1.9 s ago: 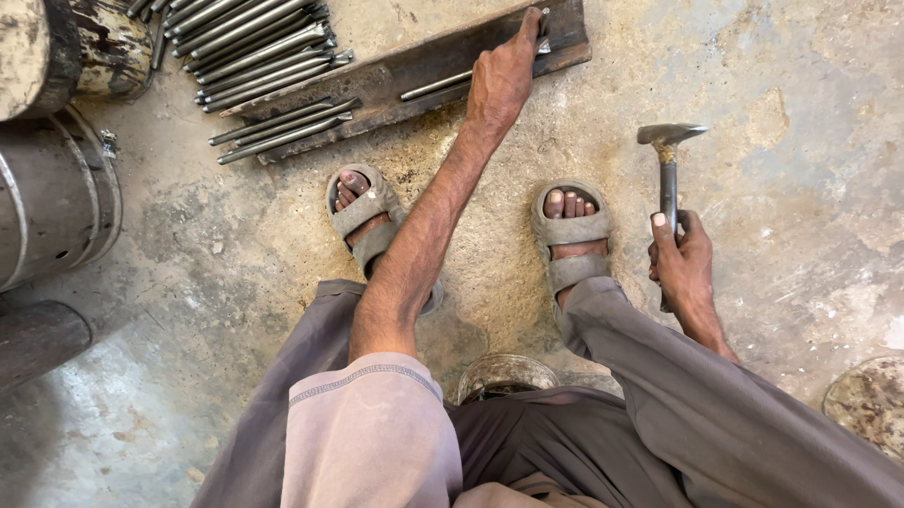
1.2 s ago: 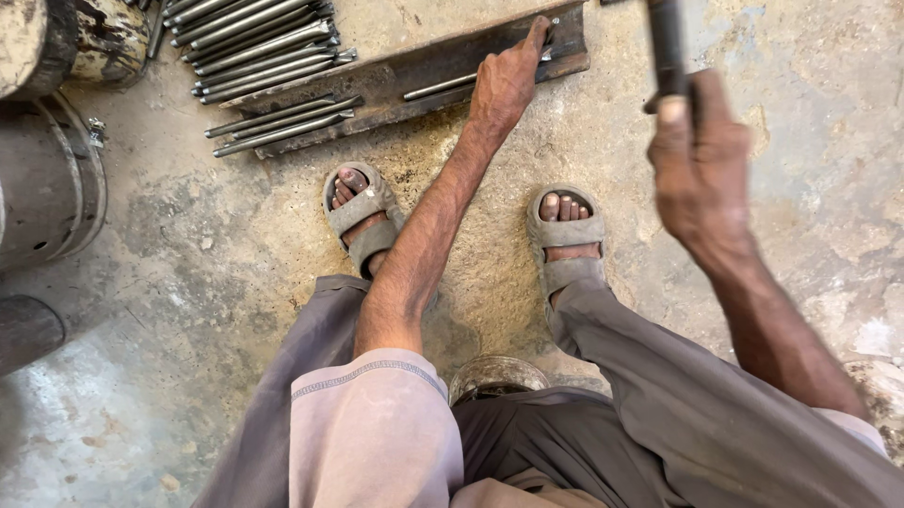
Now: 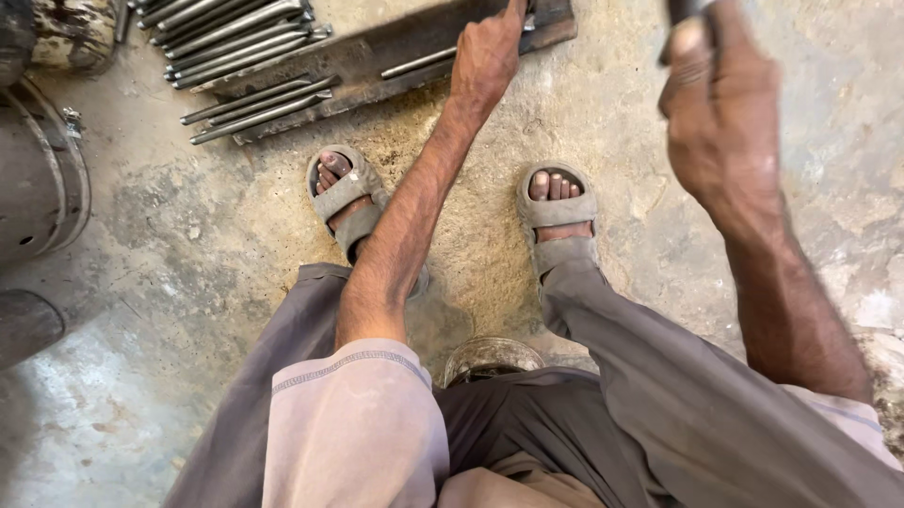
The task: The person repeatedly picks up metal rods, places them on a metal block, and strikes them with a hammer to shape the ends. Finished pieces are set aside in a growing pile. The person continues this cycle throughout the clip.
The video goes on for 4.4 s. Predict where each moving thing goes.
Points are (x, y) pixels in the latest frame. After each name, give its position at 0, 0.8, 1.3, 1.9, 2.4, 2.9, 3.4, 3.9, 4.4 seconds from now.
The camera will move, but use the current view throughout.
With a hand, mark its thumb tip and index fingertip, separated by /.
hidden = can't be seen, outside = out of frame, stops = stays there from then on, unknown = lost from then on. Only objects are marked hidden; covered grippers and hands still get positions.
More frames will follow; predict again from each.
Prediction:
hammer: (685, 8) (645, 38) (664, 36) (589, 29) (663, 119) (645, 131) (611, 78) (664, 93) (674, 140)
short thin metal punch: hidden hidden hidden hidden outside outside (559, 0) (576, 36) (591, 68)
right hand: (676, 40)/(671, 13) (653, 62)/(649, 85) (668, 48)/(658, 7) (618, 63)/(619, 95) (671, 146)/(645, 177) (655, 159)/(636, 188) (625, 121)/(617, 146) (624, 123)/(616, 124) (672, 172)/(652, 196)

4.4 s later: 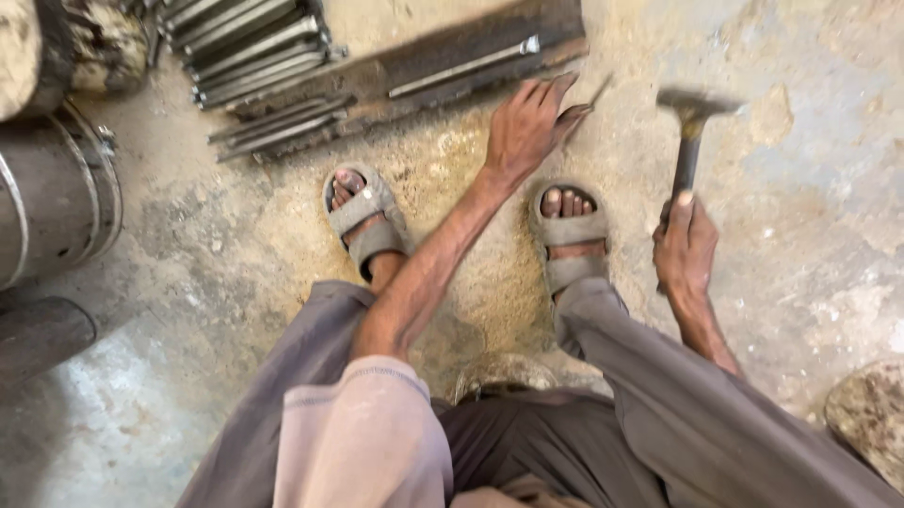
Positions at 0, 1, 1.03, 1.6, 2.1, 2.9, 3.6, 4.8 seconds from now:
hammer: (686, 162) (603, 122) (603, 122) (632, 117) (616, 125) (564, 105) (587, 119) (670, 184)
short thin metal punch: (589, 106) (646, 137) stops
steel rod with flattened end: (465, 68) (518, 95) (517, 95) (514, 97) (515, 97) (501, 103) (504, 100) outside
left hand: (562, 87)/(548, 52) (484, 120)/(483, 125) (484, 123)/(483, 130) (487, 119)/(487, 130) (487, 123)/(486, 137) (487, 128)/(476, 115) (488, 130)/(477, 117) outside
right hand: (684, 195)/(664, 218) (620, 154)/(621, 171) (619, 154)/(620, 171) (636, 157)/(621, 148) (607, 146)/(601, 152) (582, 130)/(590, 150) (595, 133)/(596, 139) (659, 213)/(681, 210)

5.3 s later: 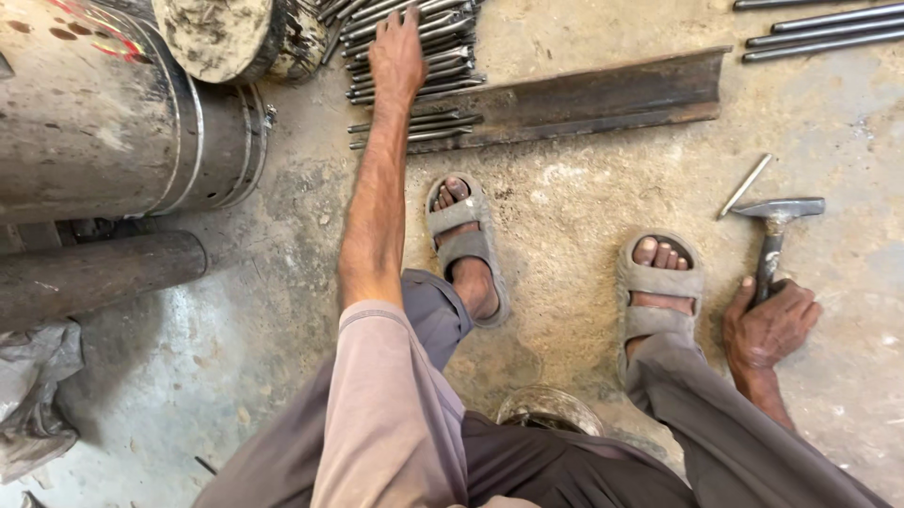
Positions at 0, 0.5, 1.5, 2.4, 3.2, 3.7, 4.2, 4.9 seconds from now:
hammer: (770, 254) (766, 253) (778, 254) (805, 260) (781, 255) (780, 255) (780, 254) (801, 131)
short thin metal punch: (744, 185) (744, 185) (744, 185) (771, 164) (664, 79) (658, 85) (658, 88) hidden
steel rod with flattened end: hidden (432, 29) (616, 106) (587, 111) stops
left hand: (426, 37)/outside (424, 20)/(431, 6) (615, 115)/(631, 104) (753, 177)/(734, 150) (665, 83)/(666, 46) (665, 82)/(666, 55) (670, 81)/(664, 70) (672, 79)/(681, 51)
right hand: (748, 288)/(772, 296) (745, 280)/(773, 286) (758, 274)/(791, 278) (808, 280)/(776, 290) (777, 273)/(754, 284) (770, 271)/(757, 286) (770, 270)/(759, 286) (793, 159)/(798, 169)

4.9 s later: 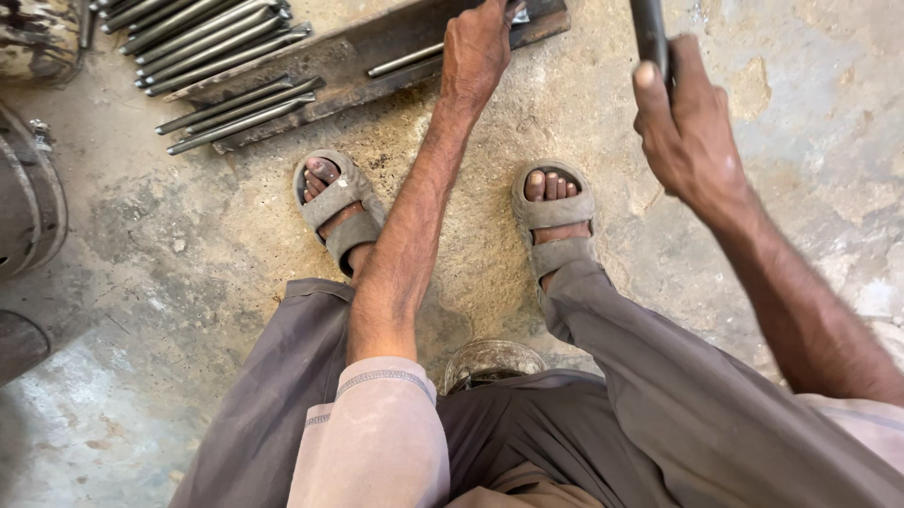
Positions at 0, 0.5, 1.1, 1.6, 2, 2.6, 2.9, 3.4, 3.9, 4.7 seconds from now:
hammer: (650, 35) (675, 10) (685, 2) (627, 4) (586, 6) (660, 23) (675, 56) (693, 97) (634, 133) (569, 97)
short thin metal punch: hidden hidden hidden hidden hidden hidden hidden (596, 80) (580, 119) (580, 119)
steel rod with flattened end: (438, 49) (438, 49) (438, 49) (438, 49) (438, 49) (438, 49) (438, 49) (438, 49) (453, 50) (489, 82)
left hand: outside outside (509, 0)/outside (497, 8)/outside (492, 16)/outside (501, 7)/outside (506, 34)/(515, 4) (568, 82)/(571, 58) (462, 67)/(446, 33) (475, 111)/(476, 116)
right hand: (648, 70)/(654, 78) outside outside/(636, 28) outside/(648, 32) (616, 14)/(646, 15) outside/(650, 36) outside/(645, 42) (700, 120)/(675, 151) (641, 159)/(628, 189) (578, 118)/(588, 120)

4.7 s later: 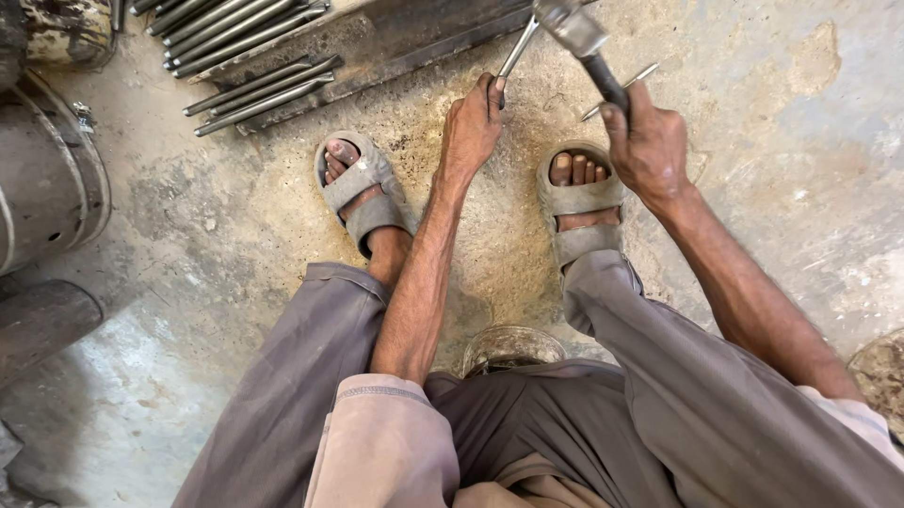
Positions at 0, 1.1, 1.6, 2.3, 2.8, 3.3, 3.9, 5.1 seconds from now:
hammer: (599, 73) (646, 79) (603, 62) (611, 62) (591, 61) (683, 105) (663, 106) (561, 58)
steel rod with flattened end: (514, 56) (519, 45) (520, 45) (513, 46) (509, 51) (542, 66) (543, 50) (499, 60)
left hand: (497, 89)/(499, 94) (503, 72)/(503, 69) (502, 69)/(493, 58) (500, 82)/(488, 59) (502, 93)/(487, 52) (538, 92)/(539, 110) (534, 91)/(533, 99) (493, 87)/(480, 65)
right hand: (607, 97)/(619, 98) (632, 93)/(635, 87) (609, 97)/(628, 102) (616, 94)/(626, 101) (605, 86)/(622, 94) (680, 136)/(698, 149) (675, 134)/(664, 158) (586, 92)/(594, 111)

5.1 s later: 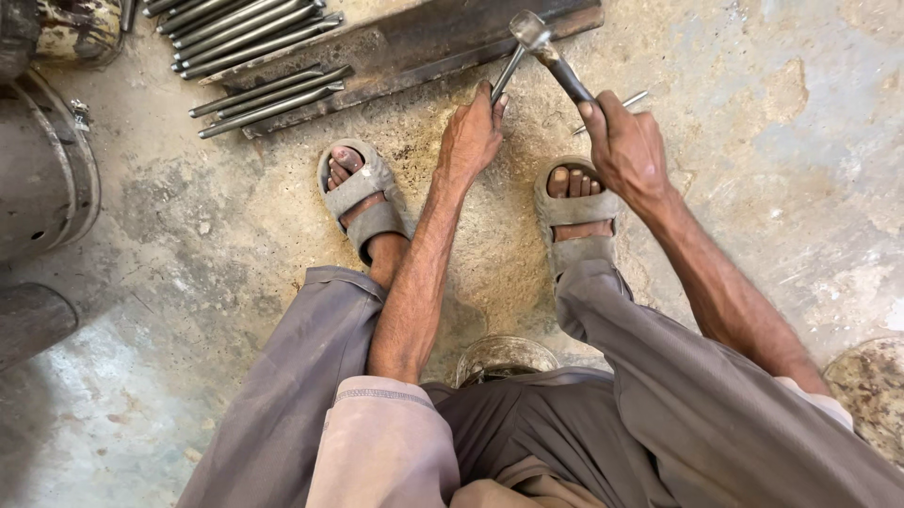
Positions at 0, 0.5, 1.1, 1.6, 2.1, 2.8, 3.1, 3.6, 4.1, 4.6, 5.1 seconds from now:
hammer: (565, 78) (644, 130) (678, 167) (667, 176) stops
short thin metal punch: (624, 104) (624, 104) (624, 104) (624, 104) (624, 104) (624, 104) (624, 104) (624, 130) (626, 133) (623, 113) (584, 111)
steel rod with flattened end: (504, 78) (543, 85) hidden hidden hidden hidden hidden hidden hidden hidden hidden
left hand: (499, 102)/(486, 82) (545, 91)/(529, 71) outside outside outside (512, 34)/(517, 6) (505, 34)/(526, 11) (504, 28)/(511, 11) (509, 33)/(504, 7) (504, 32)/outside (511, 38)/outside
right hand: (589, 110)/(594, 128) (651, 162)/(653, 175) (669, 199)/(688, 201) (646, 211)/(676, 209) (643, 212)/(670, 207) (652, 209)/(679, 204) (654, 205)/(686, 196) (608, 139)/(634, 126) (614, 145)/(644, 119) (610, 146)/(638, 112) (598, 133)/(616, 95)

